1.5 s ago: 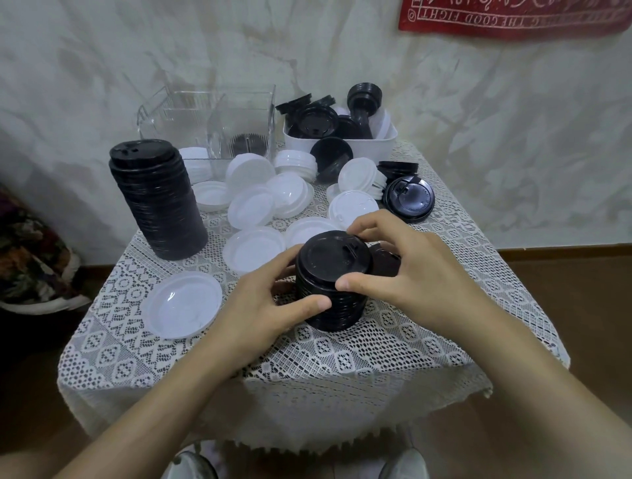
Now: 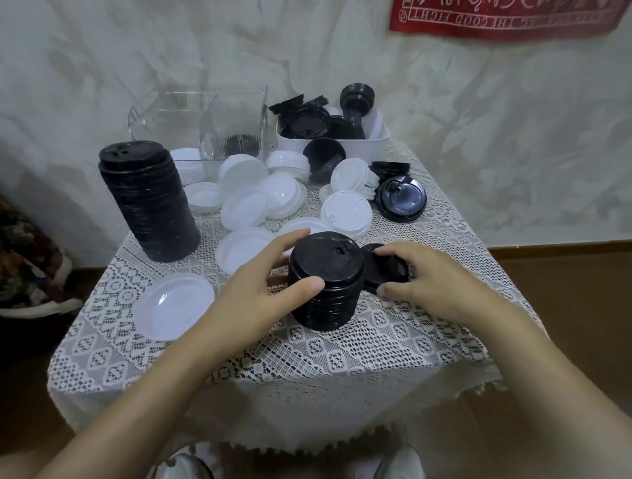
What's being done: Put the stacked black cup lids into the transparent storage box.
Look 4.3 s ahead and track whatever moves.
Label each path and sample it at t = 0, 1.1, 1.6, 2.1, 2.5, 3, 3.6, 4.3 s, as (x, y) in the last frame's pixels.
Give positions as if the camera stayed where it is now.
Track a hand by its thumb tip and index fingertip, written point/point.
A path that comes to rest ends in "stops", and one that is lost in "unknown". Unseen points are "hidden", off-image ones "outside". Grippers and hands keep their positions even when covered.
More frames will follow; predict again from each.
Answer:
black cup lid: (384, 269) (327, 260) (328, 254) (331, 248) (331, 248) (331, 248) hidden hidden
black cup lid: (401, 197) (401, 197) (401, 197) (401, 194) (395, 181) (353, 211) (345, 203) (346, 212)
left hand: (320, 282)/(313, 228) (317, 284)/(316, 231) (325, 293)/(310, 224) (329, 294)/(312, 226) (332, 288)/(310, 220) (333, 318)/(298, 212) (346, 283)/(315, 192) (343, 284)/(320, 197)
right hand: (371, 293)/(371, 253) (331, 298)/(328, 234) (341, 275)/(336, 231) (387, 217)/(404, 184) (386, 193)/(395, 171) (364, 231)/(357, 202) (346, 235)/(341, 197) (353, 243)/(345, 203)

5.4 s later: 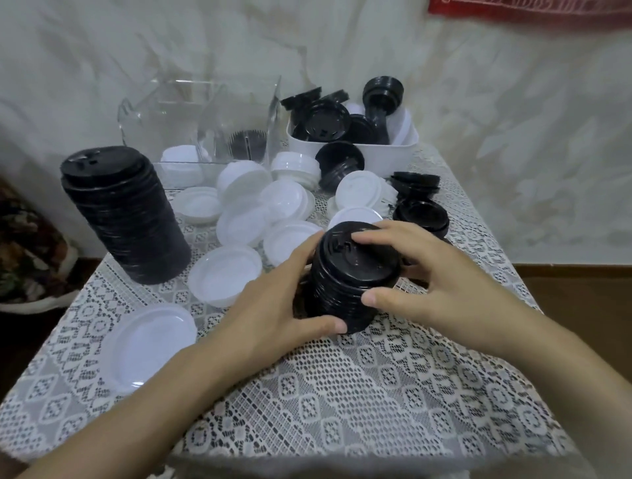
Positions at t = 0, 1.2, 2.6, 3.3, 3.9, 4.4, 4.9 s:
black cup lid: (422, 246) (422, 246) (358, 245) (373, 236) (352, 252) (350, 257) (356, 255)
left hand: (350, 327)/(334, 227) (339, 283)/(335, 222) (346, 294)/(337, 226) (343, 296)/(334, 224) (342, 300)/(340, 230) (344, 311)/(343, 238) (346, 305)/(331, 211)
right hand: (365, 298)/(350, 241) (351, 298)/(355, 224) (365, 283)/(351, 229) (379, 259)/(377, 204) (360, 289)/(346, 230) (345, 300)/(348, 225) (423, 222)/(422, 203)

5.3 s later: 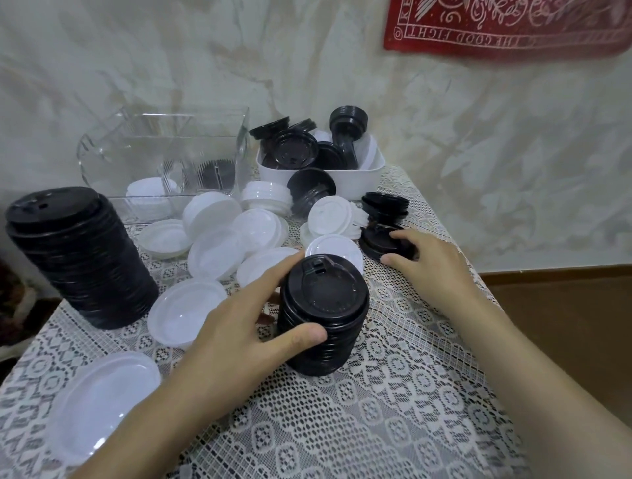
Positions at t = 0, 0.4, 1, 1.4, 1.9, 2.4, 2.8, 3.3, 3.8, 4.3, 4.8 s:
black cup lid: (387, 242) (329, 270) (325, 280) (325, 283) (324, 282) (325, 286) (325, 286) (325, 286) (325, 286) (325, 286) hidden
black cup lid: (385, 212) (385, 212) (385, 212) (385, 212) (385, 212) (385, 212) (383, 215) (354, 195) (292, 222) (313, 250) (339, 279)
small black cup lid: (385, 201) (385, 201) (385, 201) (385, 201) (385, 201) (385, 201) (384, 204) (359, 200) (325, 219) (374, 228) (391, 289)
left hand: (326, 335)/(311, 251) (327, 331)/(314, 250) (319, 321)/(301, 239) (316, 329)/(304, 250) (321, 319)/(310, 239) (318, 317)/(310, 245) (323, 328)/(313, 247) (296, 278)/(280, 225) (330, 268)/(287, 174) (335, 303)/(300, 202) (345, 323)/(347, 255)
right hand: (381, 255)/(389, 231) (355, 313)/(337, 254) (345, 323)/(326, 269) (333, 327)/(322, 270) (332, 328)/(327, 248) (373, 253)/(359, 242) (392, 227)/(389, 209) (390, 179)/(378, 186) (341, 212)/(326, 220) (398, 209)/(383, 211) (398, 258)/(389, 269)

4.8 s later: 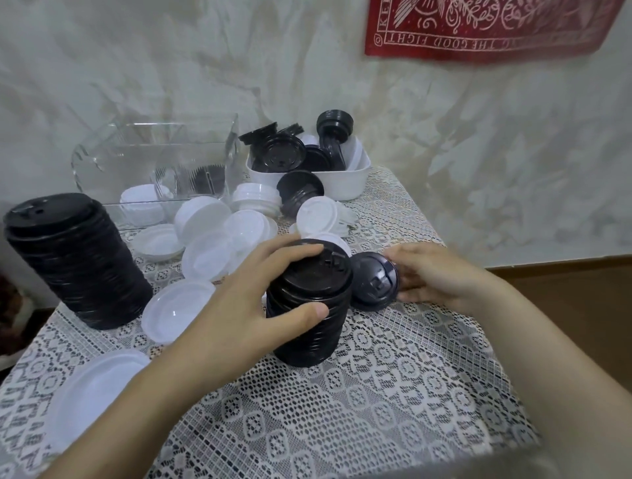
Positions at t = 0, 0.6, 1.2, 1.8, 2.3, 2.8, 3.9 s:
small black cup lid: (372, 281) (370, 291) (369, 292) (369, 294) (368, 293) (371, 263) (69, 128)
left hand: (325, 311)/(327, 249) (318, 310)/(315, 256) (320, 320)/(296, 232) (321, 316)/(289, 216) (328, 304)/(313, 237) (323, 308)/(299, 226) (87, 159)/(68, 100)
right hand: (382, 253)/(374, 264) (362, 269)/(368, 271) (366, 320)/(352, 259) (361, 326)/(349, 258) (359, 326)/(343, 264) (362, 289)/(362, 226) (97, 159)/(101, 104)

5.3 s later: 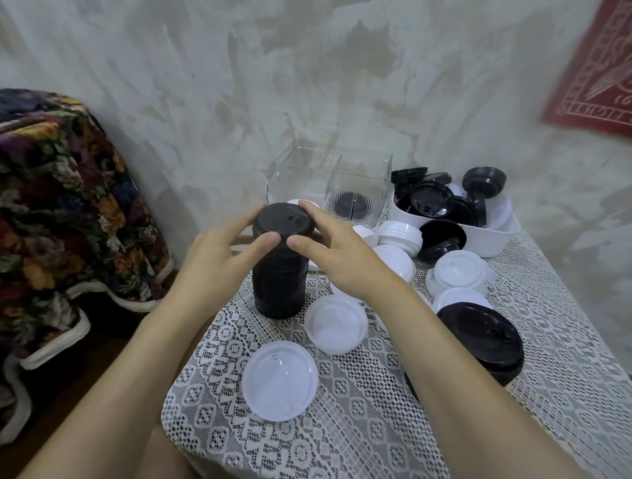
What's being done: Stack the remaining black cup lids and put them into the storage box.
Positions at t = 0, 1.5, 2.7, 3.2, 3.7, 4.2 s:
black cup lid: (441, 235) hidden (454, 239) (453, 238) (476, 238) (507, 302)
small black cup lid: (439, 251) hidden (441, 252) (432, 246) (421, 257) (407, 290)
left hand: (276, 234)/(280, 206) (354, 230)/(361, 206) (449, 245)/(442, 236) (428, 250)/(421, 243) (402, 266)/(402, 271) (386, 286)/(395, 275)
right hand: (281, 237)/(294, 202) (390, 236)/(380, 207) (474, 266)/(463, 249) (460, 254)/(461, 214) (487, 245)/(491, 230) (523, 299)/(536, 301)

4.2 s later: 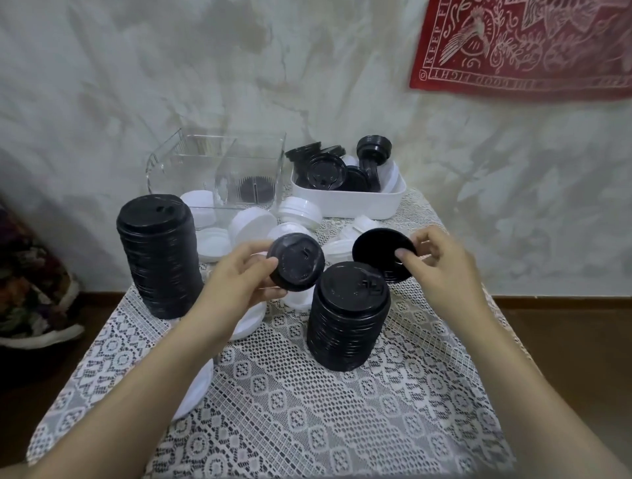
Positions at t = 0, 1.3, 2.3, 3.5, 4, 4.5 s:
black cup lid: (383, 255) (360, 271) (354, 285) (342, 286) stops
small black cup lid: (295, 262) (292, 279) (285, 271) (292, 279) (250, 189) (146, 200)
left hand: (273, 262)/(281, 249) (290, 287)/(286, 249) (349, 310)/(337, 260) (298, 299)/(290, 250) (262, 213)/(232, 163) (157, 211)/(142, 177)
right hand: (395, 249)/(405, 248) (390, 295)/(365, 249) (371, 320)/(362, 263) (348, 320)/(351, 263) (349, 321)/(350, 262) (351, 332)/(349, 251)

